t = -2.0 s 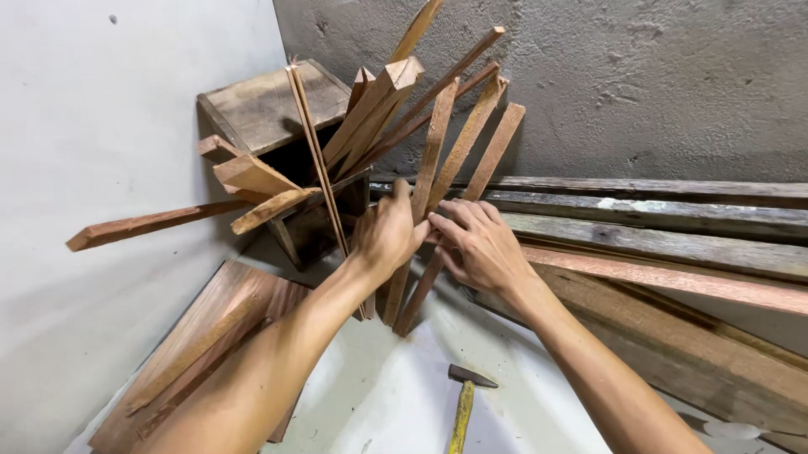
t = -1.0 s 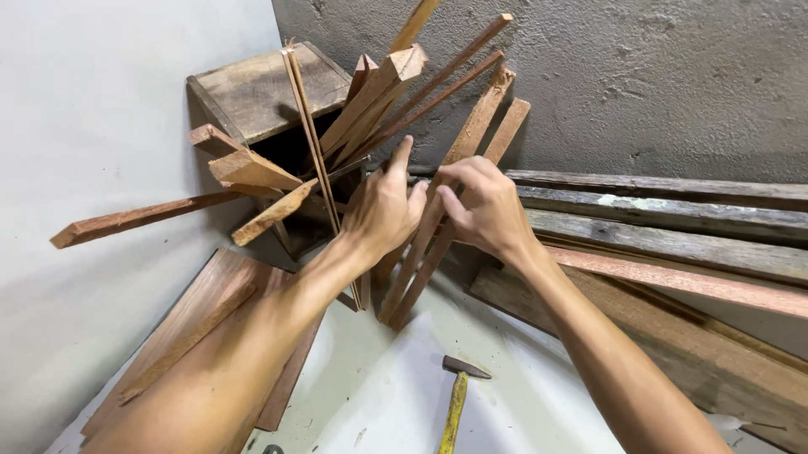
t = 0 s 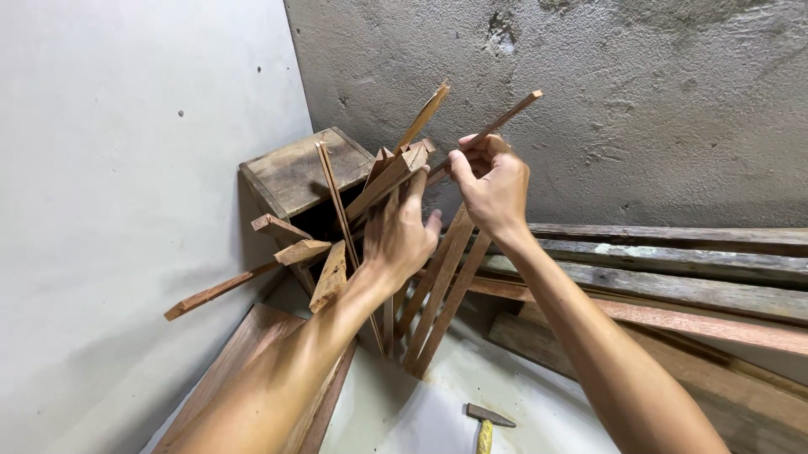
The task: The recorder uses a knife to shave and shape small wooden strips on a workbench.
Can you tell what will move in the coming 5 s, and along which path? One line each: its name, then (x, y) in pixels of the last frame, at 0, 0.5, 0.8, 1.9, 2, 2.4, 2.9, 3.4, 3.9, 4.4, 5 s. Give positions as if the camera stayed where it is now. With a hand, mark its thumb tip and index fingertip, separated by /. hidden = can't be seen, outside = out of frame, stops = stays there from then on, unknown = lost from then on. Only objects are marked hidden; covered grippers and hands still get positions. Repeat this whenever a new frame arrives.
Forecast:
pale wooden batten: (451, 261) (451, 261) (451, 261) (451, 291) (449, 289) (458, 289) (456, 286) (458, 286) (456, 288) (447, 278) (447, 278)
left hand: (439, 213)/(420, 166) (444, 236)/(420, 176) (439, 259)/(428, 213) (463, 277)/(470, 272) (463, 279)/(473, 268) (467, 277)/(460, 258) (467, 289)/(455, 279) (481, 295)/(469, 280) (467, 329)/(466, 319) (367, 302)/(349, 319) (343, 284)/(336, 261)
right hand: (455, 153)/(461, 146) (460, 154)/(467, 144) (457, 202)/(468, 172) (469, 289)/(468, 251) (468, 298)/(469, 262) (488, 300)/(492, 262) (483, 300)/(487, 270) (487, 312)/(491, 273) (483, 321)/(480, 282) (387, 282)/(392, 259) (356, 275)/(356, 251)

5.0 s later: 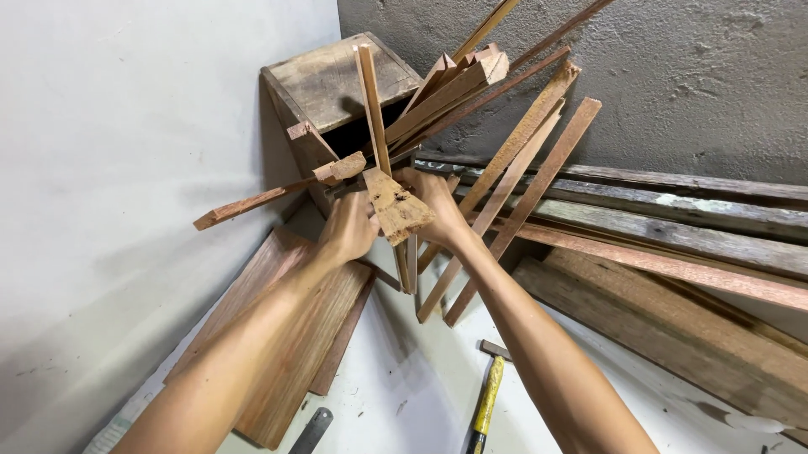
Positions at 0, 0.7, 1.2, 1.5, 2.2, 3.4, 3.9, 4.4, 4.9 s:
thin flat wooden slat: (384, 168) (405, 178) (494, 270) (654, 434) outside hidden outside outside outside
left hand: (372, 219)/(365, 193) (379, 224)/(386, 221) (458, 331)/(458, 316) outside/(560, 449) outside outside outside outside outside
right hand: (393, 212)/(395, 184) (426, 210)/(417, 190) (492, 305)/(484, 291) outside/(623, 435) outside outside outside outside outside

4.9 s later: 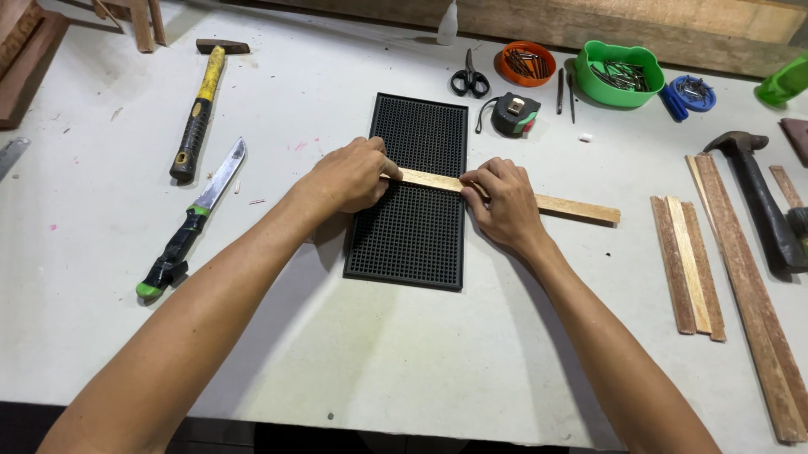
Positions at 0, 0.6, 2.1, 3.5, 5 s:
thin flat wooden slat: (486, 190) (477, 193) (424, 194) (474, 194) (477, 172)
knife with black and green handle: (197, 216) (197, 216) (165, 205) (308, 184) (336, 201)
left hand: (383, 186)/(397, 181) (356, 170)/(371, 176) (161, 217)/(168, 219) (318, 190)/(314, 186) (339, 184)/(333, 139)
right hand: (464, 191)/(465, 184) (440, 193)/(439, 178) (198, 192)/(188, 183) (365, 168)/(365, 145) (357, 152)/(362, 150)

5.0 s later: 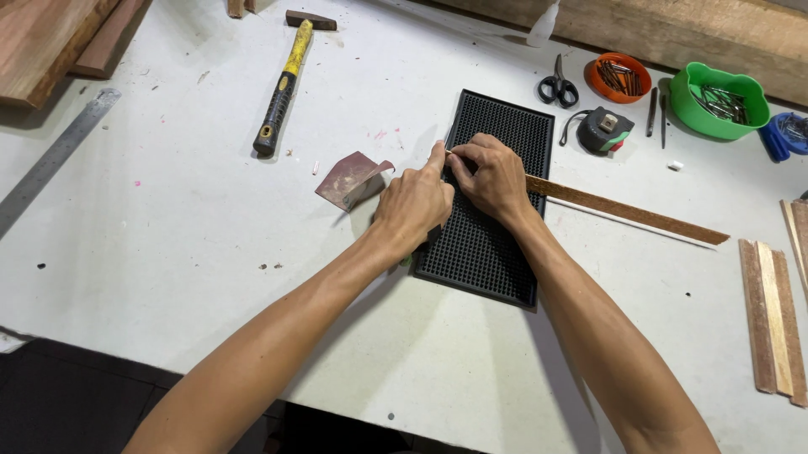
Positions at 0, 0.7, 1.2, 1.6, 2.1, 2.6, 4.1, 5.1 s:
thin flat wooden slat: (583, 199) (581, 199) (575, 205) (564, 208) (576, 203) (581, 203) (587, 195) (588, 199)
knife with black and green handle: (431, 208) (424, 187) (417, 192) (419, 198) (425, 204) (434, 196) (432, 199) (439, 190)
left hand: (437, 191)/(434, 143) (425, 190)/(417, 143) (412, 188)/(420, 171) (414, 195)/(422, 167) (416, 221)/(420, 182) (424, 212)/(432, 172) (431, 205)/(429, 156) (445, 189)/(442, 137)
right hand: (452, 158)/(456, 156) (452, 162)/(454, 157) (449, 167)/(455, 161) (446, 168)/(449, 161) (459, 165)/(462, 162) (460, 168)/(466, 169) (458, 161)/(465, 157) (457, 162)/(464, 157)

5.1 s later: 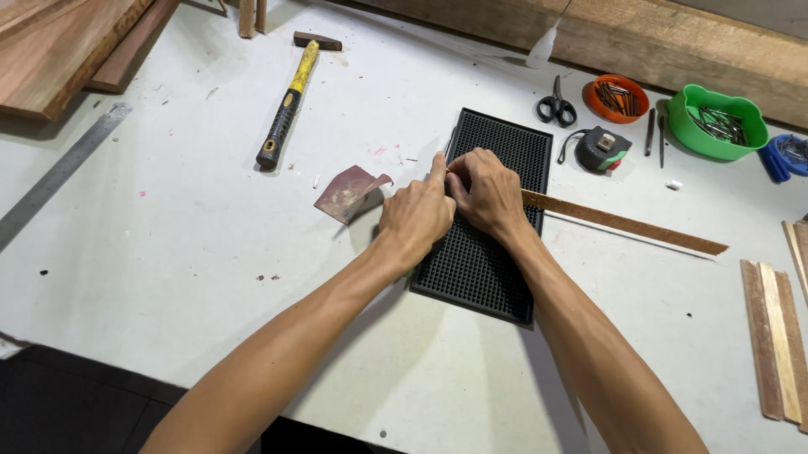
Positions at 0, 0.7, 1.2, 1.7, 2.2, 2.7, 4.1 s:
knife with black and green handle: (432, 204) (433, 196) (433, 203) (428, 209) (408, 203) (410, 210) (431, 208)
left hand: (438, 203)/(435, 152) (435, 201)/(430, 158) (439, 193)/(436, 152) (435, 208)/(432, 165) (407, 213)/(404, 165) (411, 216)/(415, 181) (429, 212)/(439, 171)
right hand: (450, 176)/(457, 172) (452, 177)/(460, 175) (453, 177)/(460, 175) (453, 177)/(461, 174) (441, 173)/(448, 157) (449, 159)/(449, 163) (451, 176)/(458, 177)

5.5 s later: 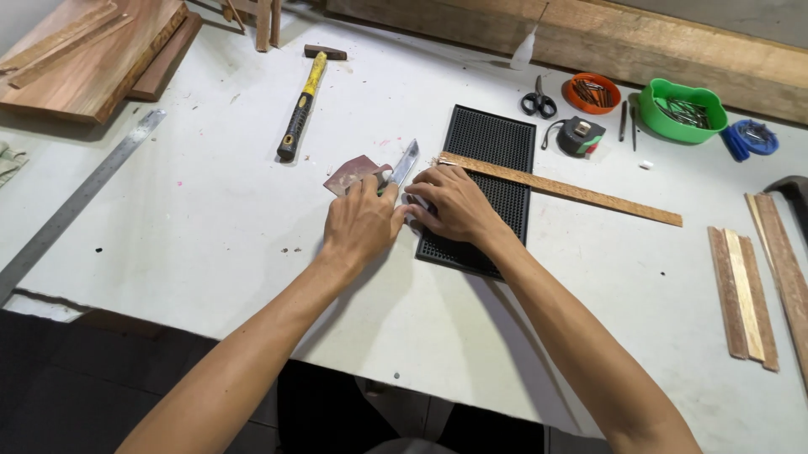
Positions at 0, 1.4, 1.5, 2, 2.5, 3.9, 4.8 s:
thin flat wooden slat: (558, 188) (564, 181) (567, 179) (597, 164) (547, 155) (497, 225) (494, 221)
left hand: (406, 211)/(389, 193) (540, 171)/(532, 168) (538, 177)/(532, 168) (556, 159)/(550, 157) (509, 177)/(497, 161) (496, 238)/(487, 218) (390, 219)/(384, 197)
right hand: (408, 209)/(408, 193) (574, 189)/(575, 179) (576, 190)/(579, 180) (612, 174)/(624, 184) (552, 156)/(555, 157) (498, 221)/(499, 202) (401, 212)/(398, 190)

